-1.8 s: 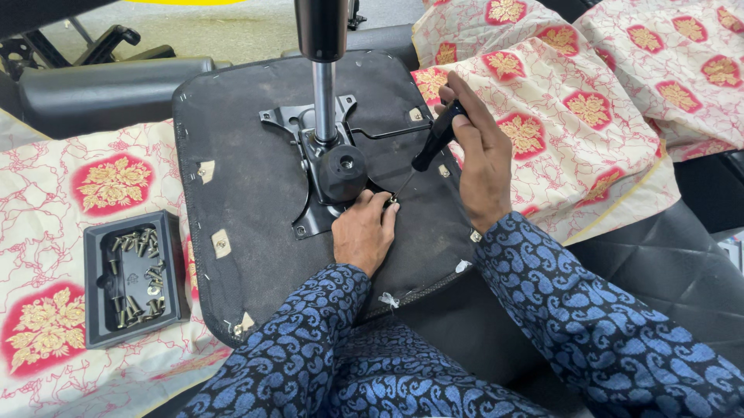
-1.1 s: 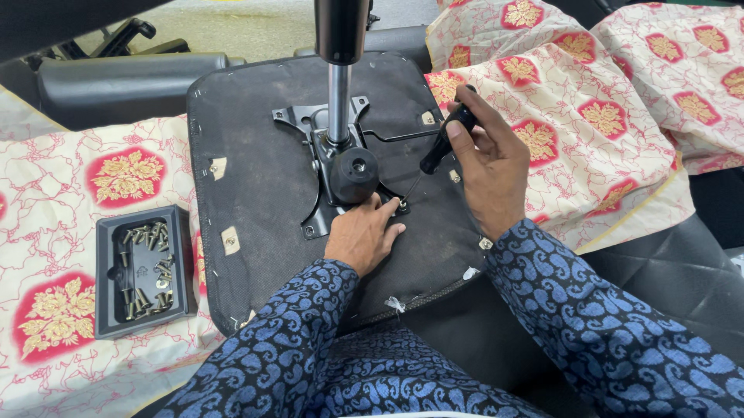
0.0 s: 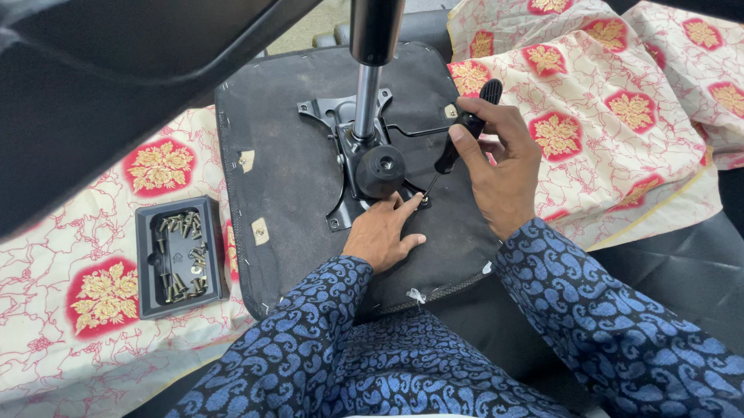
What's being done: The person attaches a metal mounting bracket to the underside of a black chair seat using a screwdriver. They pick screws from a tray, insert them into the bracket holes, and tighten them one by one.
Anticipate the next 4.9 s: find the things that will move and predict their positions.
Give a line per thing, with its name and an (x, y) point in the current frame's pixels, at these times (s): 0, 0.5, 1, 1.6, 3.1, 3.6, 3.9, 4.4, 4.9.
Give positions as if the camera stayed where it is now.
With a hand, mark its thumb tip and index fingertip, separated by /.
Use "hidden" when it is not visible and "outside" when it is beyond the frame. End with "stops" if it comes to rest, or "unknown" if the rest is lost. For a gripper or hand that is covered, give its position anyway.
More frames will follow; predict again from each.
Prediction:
right hand: (455, 133)/(462, 104) (466, 136)/(472, 102) (476, 140)/(481, 103) (476, 140)/(482, 106) (490, 130)/(487, 92) (490, 129)/(491, 86) (476, 137)/(485, 109) (471, 138)/(481, 110) (477, 139)/(486, 110)

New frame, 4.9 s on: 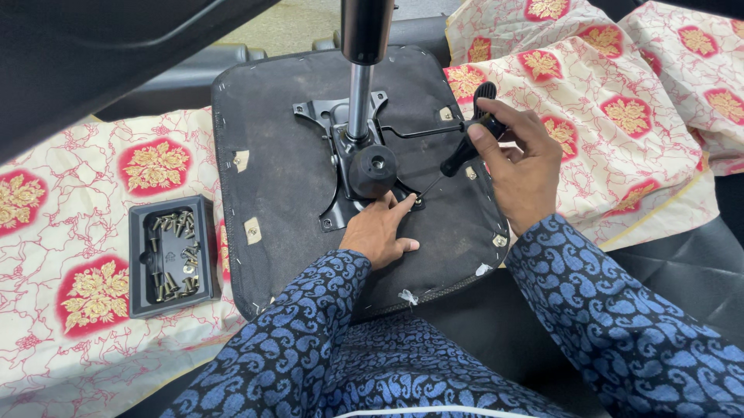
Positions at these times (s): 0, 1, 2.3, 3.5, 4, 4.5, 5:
right hand: (473, 136)/(483, 108) (471, 131)/(477, 105) (487, 128)/(492, 87) (458, 134)/(471, 105) (458, 131)/(465, 108) (472, 135)/(481, 107) (466, 133)/(469, 96)

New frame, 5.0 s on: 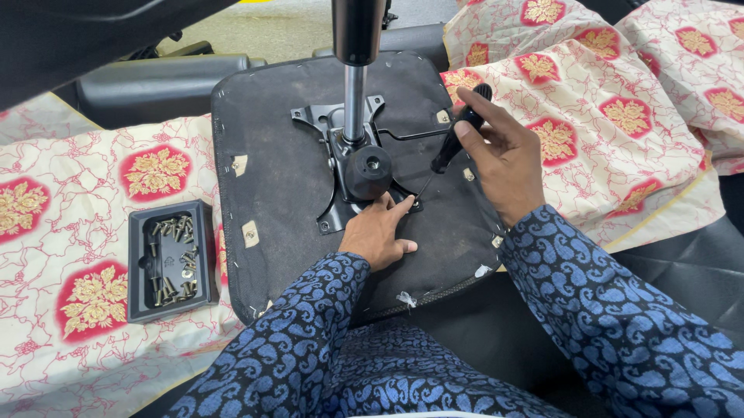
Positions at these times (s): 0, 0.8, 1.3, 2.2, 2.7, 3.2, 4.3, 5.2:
black-handled screwdriver: (450, 147) (448, 148) (450, 151) (453, 154) (451, 149) (450, 146) (456, 153) (561, 148)
right hand: (458, 132)/(460, 95) (467, 115)/(466, 84) (467, 116)/(467, 93) (462, 128)/(473, 101) (463, 126)/(468, 93) (466, 124)/(471, 86) (471, 132)/(484, 91) (613, 162)/(604, 162)

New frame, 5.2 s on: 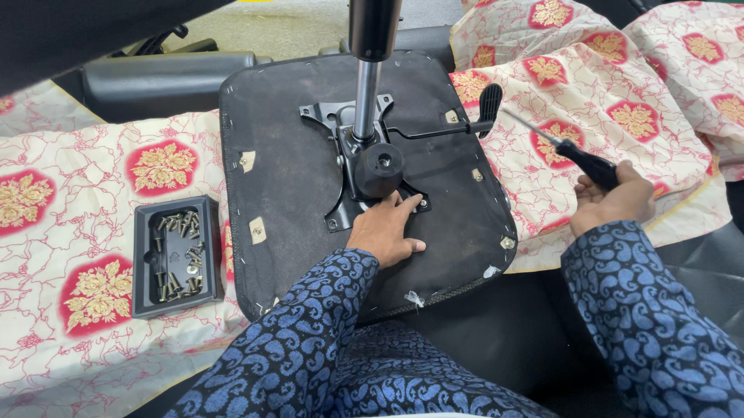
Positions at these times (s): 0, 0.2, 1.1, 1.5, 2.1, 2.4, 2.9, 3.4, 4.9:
black-handled screwdriver: (570, 151) (562, 164) (490, 194) stops
metal screw: hidden hidden hidden hidden hidden hidden (164, 229) (309, 221) (314, 226)
left hand: (423, 248)/(417, 195) (422, 249)/(416, 195) (416, 250)/(411, 200) (294, 244)/(289, 232) (167, 274)/(152, 264) (179, 265)/(160, 259) (170, 234)/(156, 230) (312, 222)/(305, 215) (315, 228)/(311, 227)
right hand: (621, 165)/(613, 165) (600, 182)/(587, 184) (470, 156)/(469, 155) (301, 205)/(296, 196) (199, 255)/(193, 249) (205, 263)/(199, 256) (260, 259)/(252, 249) (373, 235)/(371, 223) (331, 191)/(376, 152)

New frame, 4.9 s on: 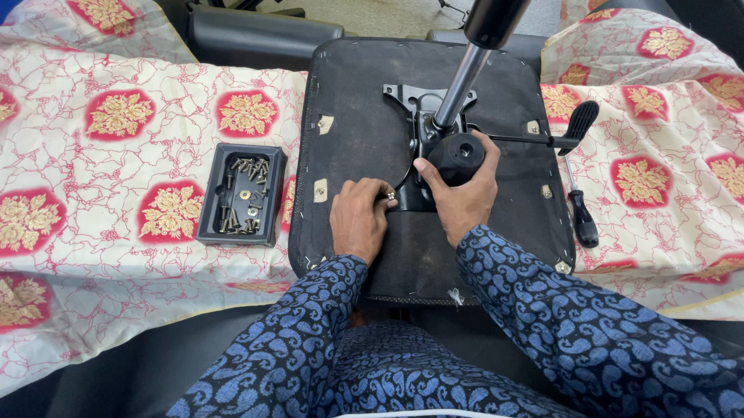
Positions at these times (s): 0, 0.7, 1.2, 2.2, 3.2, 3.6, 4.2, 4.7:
black-handled screwdriver: (579, 206) (579, 206) (579, 201) (556, 157) (440, 149) (440, 151) (424, 147) (420, 152)
right hand: (419, 165)/(471, 138) (439, 172)/(469, 138) (588, 215)/(607, 214) (606, 166)/(581, 166) (434, 133)/(457, 88) (430, 137)/(452, 89) (409, 140)/(424, 78) (417, 122)/(420, 76)

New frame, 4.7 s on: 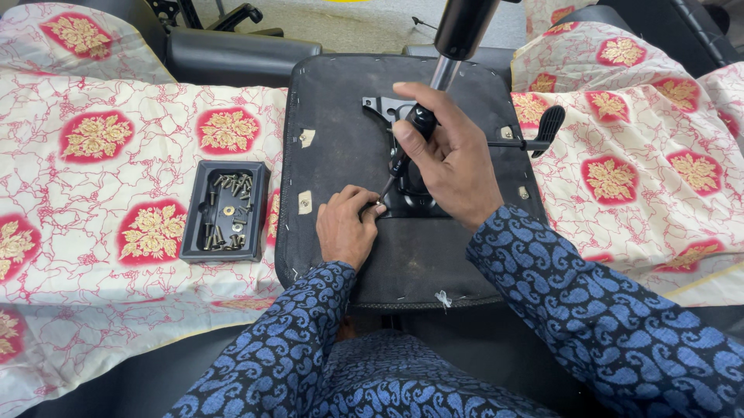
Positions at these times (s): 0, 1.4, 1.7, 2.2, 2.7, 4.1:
right hand: (397, 130)/(398, 86) (394, 132)/(390, 101) (402, 131)/(399, 86) (420, 129)/(423, 83) (408, 133)/(407, 87) (418, 125)/(419, 76)

